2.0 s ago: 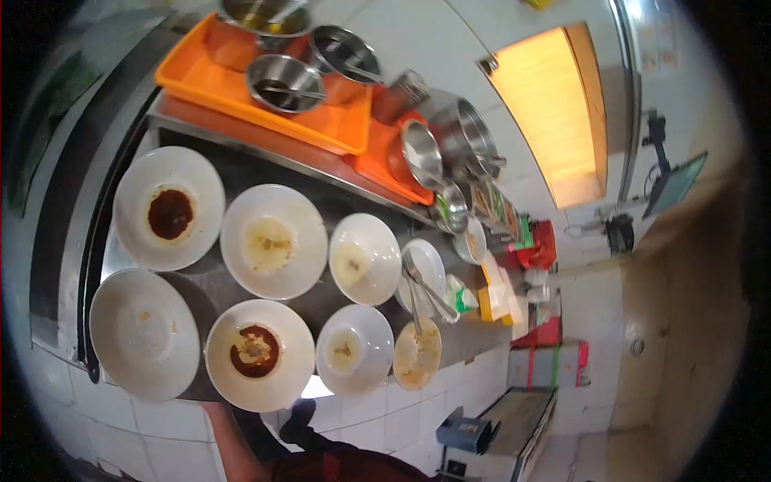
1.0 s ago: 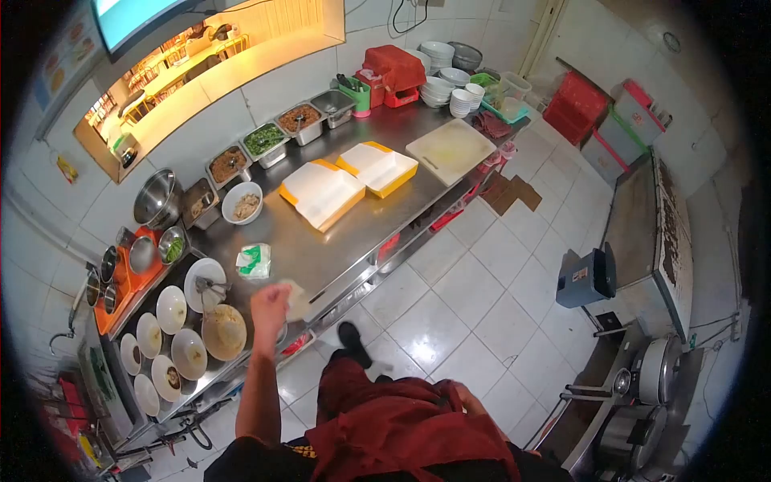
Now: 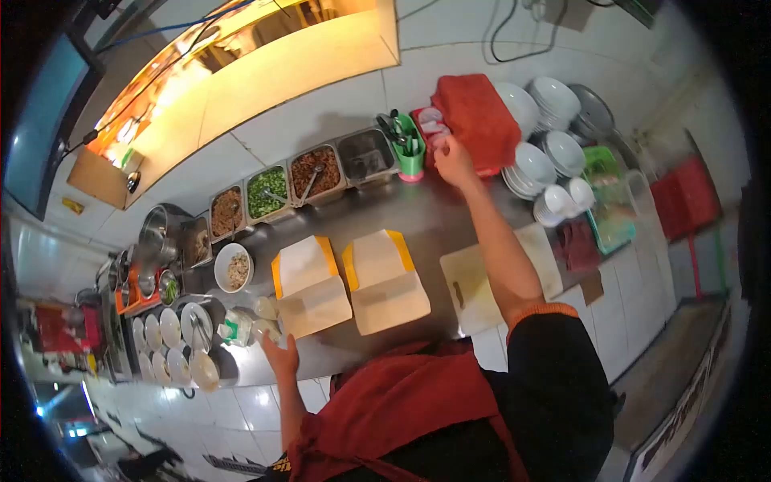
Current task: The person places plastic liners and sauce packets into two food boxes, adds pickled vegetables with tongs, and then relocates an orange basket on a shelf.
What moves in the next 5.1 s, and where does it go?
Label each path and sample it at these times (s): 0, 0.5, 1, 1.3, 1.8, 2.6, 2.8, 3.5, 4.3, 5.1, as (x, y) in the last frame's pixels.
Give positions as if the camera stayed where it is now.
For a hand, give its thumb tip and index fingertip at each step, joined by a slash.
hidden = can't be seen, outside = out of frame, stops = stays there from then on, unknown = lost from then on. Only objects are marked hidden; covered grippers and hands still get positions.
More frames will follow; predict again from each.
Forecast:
left hand: (292, 336)/(270, 327) (346, 332)/(342, 332) (411, 240)/(408, 238) (426, 243)/(425, 241) (423, 258)/(420, 257) (422, 172)/(422, 171) (434, 148)/(429, 145) (438, 148)/(435, 148) (441, 120)/(442, 126) (436, 124)/(434, 127)
right hand: (438, 154)/(438, 150) (430, 130)/(432, 128) (434, 140)/(436, 134) (438, 138)/(436, 136) (432, 146)/(439, 136) (448, 139)/(454, 139) (457, 181)/(463, 181) (475, 324)/(474, 345) (465, 306)/(452, 337) (436, 149)/(439, 136)

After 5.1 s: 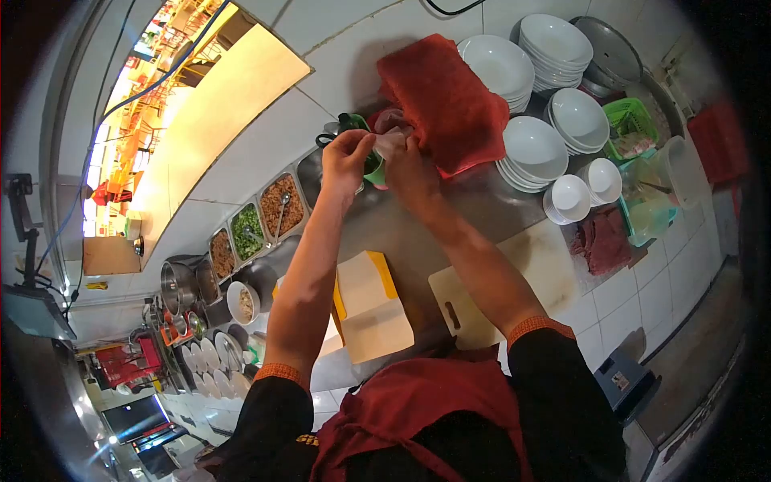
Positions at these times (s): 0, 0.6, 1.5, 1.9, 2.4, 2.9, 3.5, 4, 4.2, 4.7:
clear plastic liner sheet: (385, 145) (320, 141) (374, 360) (389, 325) (388, 337) (387, 324) (389, 328) (374, 336) stops
clear plastic liner sheet: hidden (307, 192) (362, 381) (313, 380) (349, 400) (368, 374) (368, 371) (329, 374) (313, 379) (290, 357)
left hand: (374, 138)/(375, 139) (236, 171)/(245, 174) (339, 355)/(333, 347) (302, 363)/(300, 355) (347, 375)/(361, 346) (342, 339)/(342, 342) (347, 334)/(343, 335) (309, 356)/(309, 358) (293, 379)/(289, 370) (266, 363)/(271, 364)
right hand: (391, 161)/(394, 141) (376, 168)/(386, 146) (345, 346)/(346, 345) (382, 321)/(385, 333) (356, 350)/(341, 356) (409, 312)/(414, 309) (367, 347)/(361, 328) (353, 355)/(346, 335) (314, 370)/(310, 348) (291, 332)/(297, 338)

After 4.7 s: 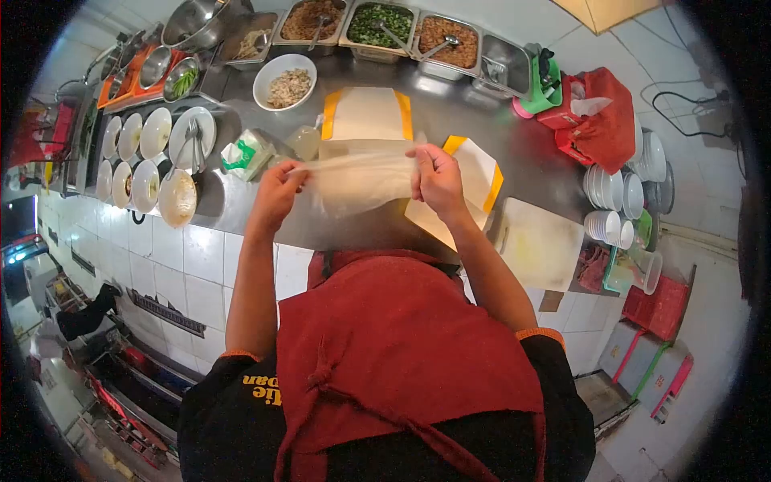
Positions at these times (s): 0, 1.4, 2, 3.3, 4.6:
small plastic bag of broth: (304, 142) hidden (314, 167) (341, 166) hidden
small plastic bag of broth: (292, 174) (292, 174) hidden hidden (456, 209)
left hand: (308, 170)/(311, 176) (312, 130)/(309, 127) (300, 153)/(307, 142) (270, 179)/(269, 181) (452, 225)/(460, 210)
right hand: (419, 151)/(411, 163) (360, 190)/(356, 160) (355, 192)/(354, 158) (489, 214)/(506, 200) (493, 269)/(485, 282)

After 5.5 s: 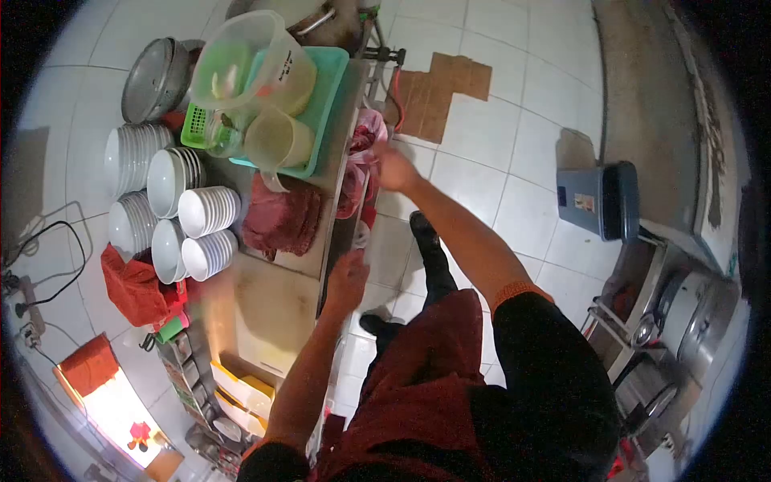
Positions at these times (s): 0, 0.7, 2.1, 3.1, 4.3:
red sauce packet: hidden hidden hidden (279, 415) (265, 431)
left hand: (363, 267)/(357, 254) (357, 177)/(351, 176) (361, 301)/(377, 306) (250, 419)/(248, 415) (234, 436)/(239, 435)
right hand: (373, 170)/(369, 158) (350, 129)/(345, 122) (369, 292)/(372, 304) (259, 412)/(252, 398) (248, 439)/(252, 435)

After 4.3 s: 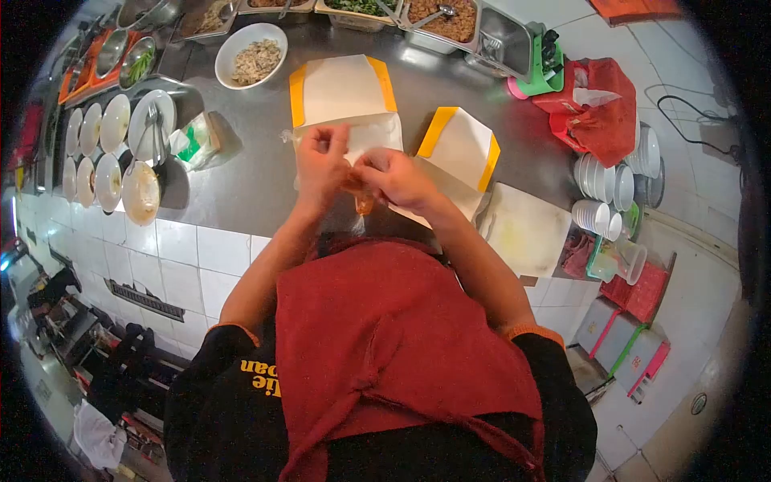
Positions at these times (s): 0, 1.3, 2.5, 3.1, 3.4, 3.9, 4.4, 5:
red sauce packet: (360, 196) hidden (331, 170) stops
red sauce packet: (364, 202) (395, 200) (403, 202) stops
metal tongs: hidden hidden hidden hidden hidden (641, 275) (632, 259) (625, 262)
left hand: (345, 129)/(340, 136) (327, 179)/(331, 169) (323, 172)/(306, 157) (435, 243)/(445, 227) (448, 247)/(447, 232) (575, 279)/(572, 264) (576, 292)/(568, 280) (594, 266)/(587, 255)
right hand: (355, 171)/(354, 175) (397, 209)/(405, 196) (428, 137)/(438, 132) (472, 250)/(480, 241) (536, 283)/(527, 281) (643, 279)/(645, 280) (634, 268)/(632, 266) (626, 275)/(627, 269)

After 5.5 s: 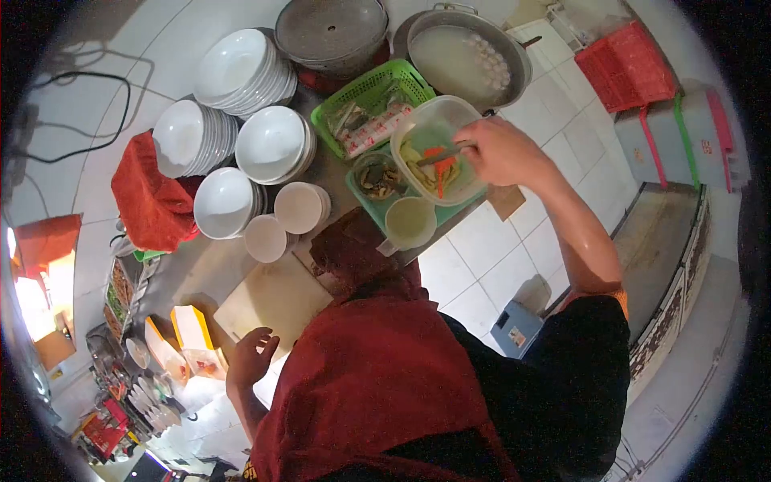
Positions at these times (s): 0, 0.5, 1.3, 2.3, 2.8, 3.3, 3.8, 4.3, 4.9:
metal tongs: (441, 155) (252, 258) (187, 388) (422, 153) (432, 162) (438, 168) (443, 172) (457, 107) (118, 380)
portion of pickled cucumber strips: (412, 158) (216, 253) (193, 388) hidden hidden hidden hidden hidden (195, 387)
portion of pickled cucumber strips: hidden hidden hidden hidden hidden hidden (430, 181) (431, 123) (129, 395)
left hand: (276, 340)/(269, 333) (256, 358)/(252, 348) (232, 417)/(234, 414) (238, 340)/(235, 328) (254, 346)/(248, 338) (256, 327)/(250, 319) (254, 340)/(250, 333) (248, 361)/(245, 354) (214, 416)/(215, 412)
right hand: (474, 155)/(466, 150) (288, 267)/(280, 242) (187, 390)/(186, 384) (466, 180)/(475, 164) (481, 158)/(483, 153) (457, 159)/(466, 155) (456, 171)/(461, 163) (485, 103)/(482, 85) (113, 385)/(111, 378)

